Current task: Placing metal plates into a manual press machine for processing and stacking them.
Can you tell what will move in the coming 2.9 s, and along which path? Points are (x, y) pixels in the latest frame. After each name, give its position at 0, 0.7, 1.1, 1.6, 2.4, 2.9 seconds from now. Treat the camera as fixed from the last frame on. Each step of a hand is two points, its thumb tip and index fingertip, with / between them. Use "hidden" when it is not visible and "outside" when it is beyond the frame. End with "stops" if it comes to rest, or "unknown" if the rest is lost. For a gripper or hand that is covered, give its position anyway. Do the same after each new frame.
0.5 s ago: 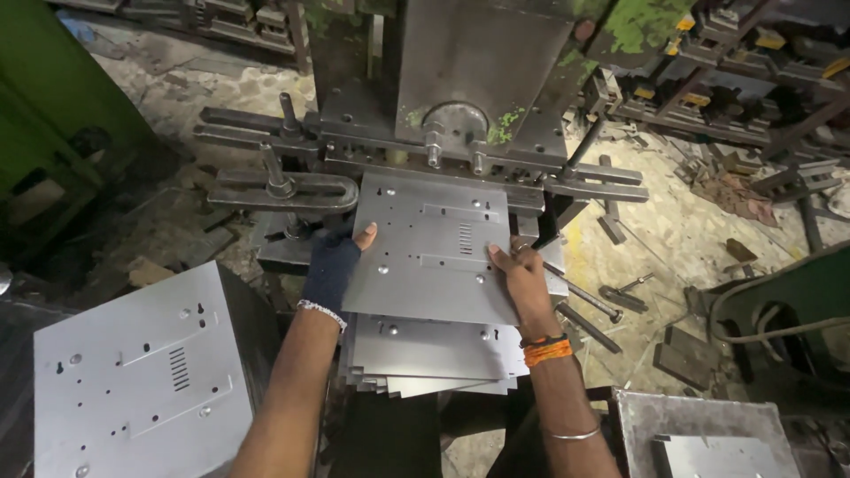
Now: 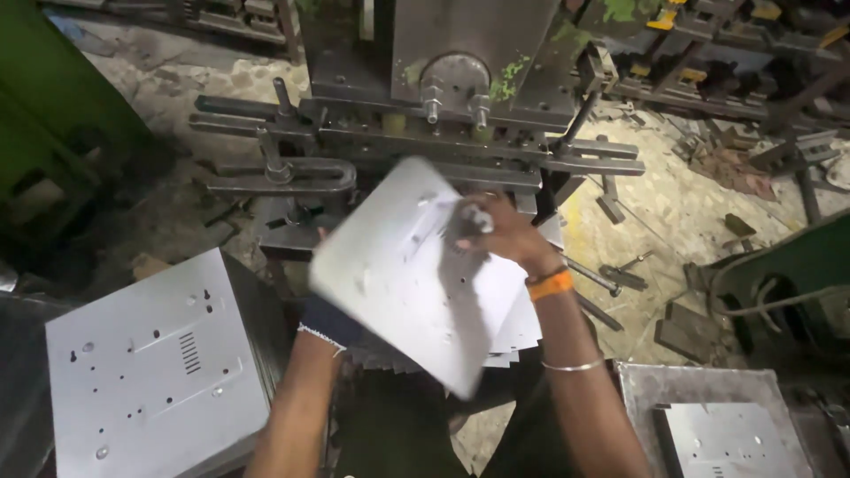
perforated silver metal plate: (418, 272) (448, 236) (445, 239) (435, 233) (428, 248) (153, 388)
left hand: (338, 230)/(377, 227) (386, 255)/(388, 244) (386, 248)/(385, 242) (375, 224)/(379, 228) (351, 244)/(347, 237) (100, 355)/(54, 368)
right hand: (456, 249)/(460, 216) (511, 236)/(512, 237) (502, 230)/(519, 246) (490, 214)/(495, 222) (479, 234)/(485, 221) (216, 359)/(224, 330)

